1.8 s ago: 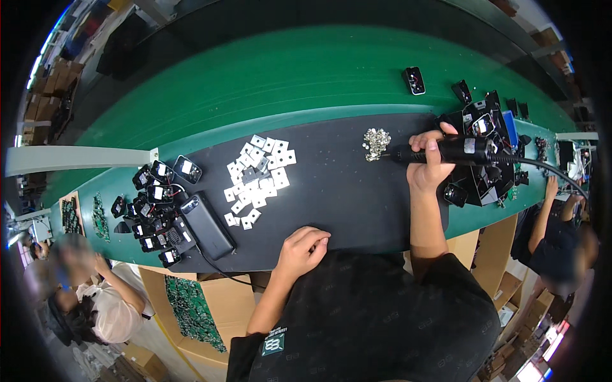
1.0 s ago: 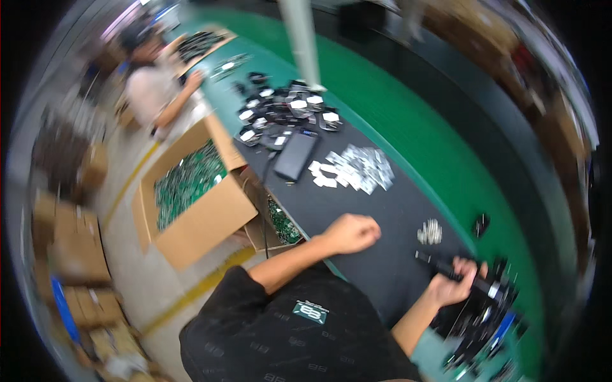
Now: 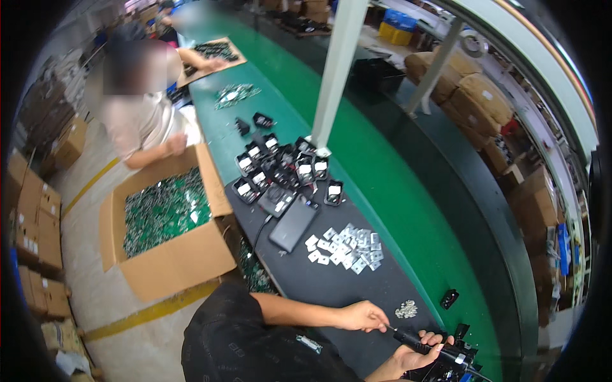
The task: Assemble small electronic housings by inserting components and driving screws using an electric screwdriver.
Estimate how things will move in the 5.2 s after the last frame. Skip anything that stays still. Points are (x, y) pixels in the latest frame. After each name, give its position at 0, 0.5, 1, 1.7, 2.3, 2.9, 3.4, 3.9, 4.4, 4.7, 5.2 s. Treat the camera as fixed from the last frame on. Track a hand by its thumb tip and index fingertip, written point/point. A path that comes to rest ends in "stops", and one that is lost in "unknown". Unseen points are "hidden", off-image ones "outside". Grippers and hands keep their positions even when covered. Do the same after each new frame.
black electric screwdriver: (432, 350) (437, 337) (427, 345) (422, 347) (423, 358) (421, 362) (425, 369) (425, 371) (425, 369) (425, 367) (429, 361)
black plastic housing: (449, 299) (449, 299) (449, 299) (449, 299) (449, 299) (449, 299) (449, 299) (449, 299) (448, 287) (443, 291) (377, 308)
small metal plate with hole: hidden hidden hidden hidden hidden (319, 218) (447, 268) (439, 281) (434, 280) hidden hidden
left hand: (381, 328)/(387, 327) (381, 319)/(388, 320) (369, 336)/(378, 335) (332, 240)/(328, 232) (321, 228)/(318, 223) (321, 222)/(316, 215) (444, 270)/(444, 264) (437, 282)/(436, 276) (434, 279)/(435, 273) (425, 283)/(428, 278) (367, 308)/(376, 301)
right hand: (442, 346)/(453, 336) (444, 333)/(454, 323) (430, 350)/(443, 330) (424, 351)/(436, 332) (416, 361)/(427, 347) (413, 365)/(423, 351) (417, 373)/(425, 359) (416, 374)/(425, 361) (420, 372)/(427, 359) (423, 370)/(429, 357) (433, 361)/(444, 349)

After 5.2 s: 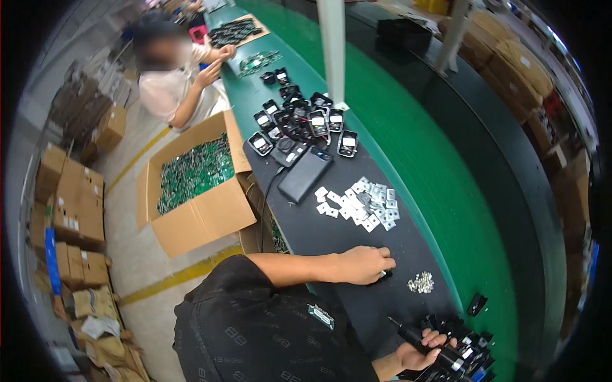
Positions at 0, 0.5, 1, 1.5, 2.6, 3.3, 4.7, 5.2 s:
black electric screwdriver: (435, 350) (437, 353) (435, 344) (427, 319) (425, 311) (420, 306) (443, 333) (443, 332)
black plastic housing: (382, 272) (368, 284) (380, 273) stops
small metal plate with hole: hidden hidden hidden (388, 277) hidden (389, 275) (388, 274) (387, 264)
left hand: (378, 275)/(390, 267) (362, 287)/(392, 268) (364, 290)/(389, 266) (372, 290)/(396, 269) (372, 291)/(398, 269) (373, 290)/(398, 269) (375, 293)/(400, 264) (374, 288)/(399, 263)
right hand: (438, 351)/(455, 339) (445, 352)/(461, 337) (436, 349)/(460, 335) (425, 319)/(446, 321) (423, 307)/(445, 310) (401, 298)/(422, 302) (448, 324)/(468, 326) (449, 329)/(468, 328)

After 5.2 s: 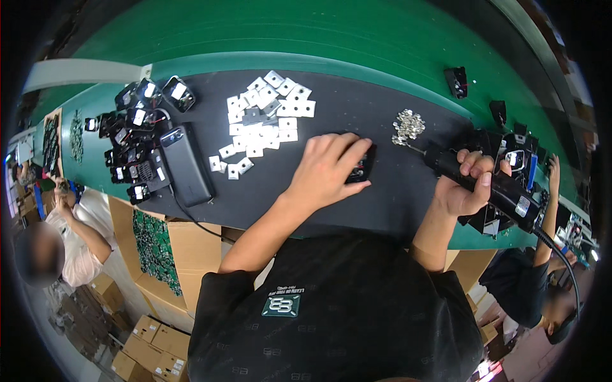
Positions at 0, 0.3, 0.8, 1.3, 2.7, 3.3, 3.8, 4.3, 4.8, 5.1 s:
black electric screwdriver: (483, 183) (480, 190) (478, 195) (481, 200) (484, 217) (476, 241) (485, 232) (483, 213) (472, 220) (477, 247)
black plastic housing: (360, 162) (345, 158) (159, 117) (171, 111) stops
black plastic housing: (456, 82) (456, 82) (456, 82) (456, 82) (456, 82) (456, 82) (443, 72) (402, 112) (381, 128) (366, 139)
small metal plate with hole: (355, 153) (347, 149) (155, 114) (171, 108) stops
small metal plate with hole: hidden hidden hidden hidden (248, 129) (434, 69) (430, 65) (413, 84) (386, 111) (365, 134)
left hand: (367, 183)/(368, 139) (353, 179)/(340, 131) (180, 122)/(140, 106) (241, 141)/(227, 128) (249, 134)/(242, 131) (432, 73)/(426, 67) (429, 71)/(429, 57) (399, 103)/(403, 94) (377, 173)/(397, 152) (403, 222)/(410, 202)
right hand: (488, 180)/(508, 161) (493, 187)/(507, 178) (487, 187)/(502, 171) (486, 195)/(505, 177) (483, 213)/(504, 193) (468, 244)/(483, 221) (475, 236)/(489, 214) (485, 211)/(498, 188) (492, 218)/(506, 194) (486, 246)/(504, 227)

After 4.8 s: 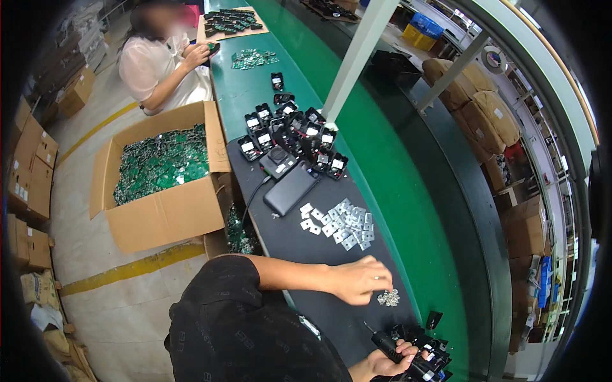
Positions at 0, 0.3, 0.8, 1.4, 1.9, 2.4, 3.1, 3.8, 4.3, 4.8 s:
black electric screwdriver: (397, 356) (394, 371) outside (383, 360) (413, 349) (420, 326) (418, 313) (417, 310) (415, 306) (436, 319)
black plastic housing: (385, 278) (376, 276) (376, 276) (376, 276) (376, 276) (367, 283) (368, 284) (368, 284) (370, 283) (362, 262)
small metal plate with hole: (391, 275) (378, 273) (378, 273) (378, 273) (378, 273) (372, 281) (374, 281) (375, 280) (376, 279) (366, 257)
left hand: (368, 295)/(389, 290) (350, 336)/(363, 328) (353, 351)/(354, 350) (339, 321)/(344, 320) (358, 293)/(390, 265) (357, 294)/(384, 278) (360, 296)/(385, 278) (360, 296)/(384, 278) (360, 296)/(384, 277) (355, 275)/(373, 245)
right hand: (413, 356)/(427, 349) (402, 370)/(419, 365) outside (387, 365)/(405, 355) (415, 347)/(428, 343) (418, 321)/(431, 321) (414, 306)/(427, 307) (409, 299)/(422, 303) (400, 294)/(416, 295) (431, 323)/(454, 306)

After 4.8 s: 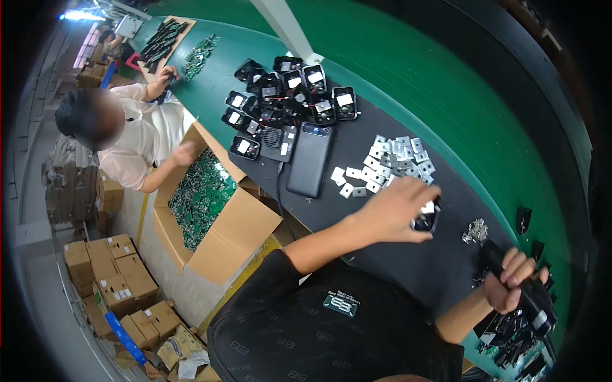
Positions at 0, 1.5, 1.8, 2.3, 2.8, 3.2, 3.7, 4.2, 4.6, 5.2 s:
black electric screwdriver: (518, 286) (510, 278) (510, 287) (510, 288) (510, 287) (508, 301) (491, 315) (491, 312) (490, 313) (494, 310)
black plastic housing: (523, 220) (523, 220) (523, 220) (523, 220) (523, 220) (523, 220) (523, 220) (523, 220) (514, 198) (445, 216)
small metal plate with hole: hidden (404, 189) (402, 190) (404, 215) (411, 209) (461, 219) (516, 202) (514, 195) (511, 191) (444, 211)
left hand: (422, 232)/(432, 188) (383, 201)/(386, 188) (389, 204)/(398, 191) (393, 216)/(402, 209) (403, 210)/(406, 207) (452, 221)/(452, 214) (512, 202)/(511, 197) (510, 195)/(510, 190) (508, 188)/(512, 181) (439, 215)/(451, 198)
right hand: (512, 293)/(541, 263) (509, 266)/(527, 260) (512, 286)/(532, 273) (514, 287)/(532, 273) (514, 286)/(531, 273) (508, 300)/(524, 288) (485, 311)/(498, 301) (485, 307)/(495, 297) (482, 311)/(493, 299) (490, 314)/(508, 299)

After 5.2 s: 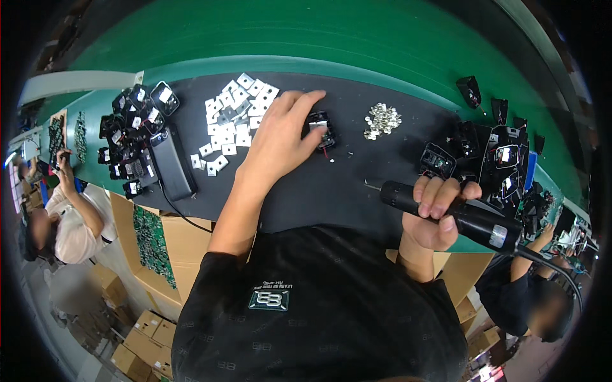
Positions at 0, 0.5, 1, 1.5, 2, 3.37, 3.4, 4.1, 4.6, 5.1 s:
black electric screwdriver: (451, 213) (437, 201) (440, 201) (439, 207) (438, 212) (394, 150) (393, 151) (379, 148) (433, 184) (425, 189)
black plastic housing: (320, 130) (318, 129) (318, 129) (318, 129) (318, 129) (320, 139) (320, 139) (320, 136) (326, 136) (193, 149)
small metal plate with hole: (318, 125) (318, 128) (318, 128) (318, 128) (318, 128) (324, 132) (324, 133) hidden hidden (198, 139)
left hand: (316, 132)/(318, 106) (334, 185)/(343, 163) (347, 193)/(344, 181) (346, 197)/(338, 182) (343, 194)/(333, 181) (327, 159)/(327, 116) (327, 159)/(328, 116) (329, 156)/(330, 113) (338, 156)/(334, 110) (215, 163)/(193, 125)
right hand: (446, 223)/(468, 188) (460, 223)/(484, 172) (464, 225)/(486, 178) (459, 234)/(483, 188) (454, 243)/(482, 197) (390, 150)/(421, 112) (389, 151)/(421, 112) (364, 146)/(394, 130) (430, 181)/(467, 137) (407, 174)/(432, 151)

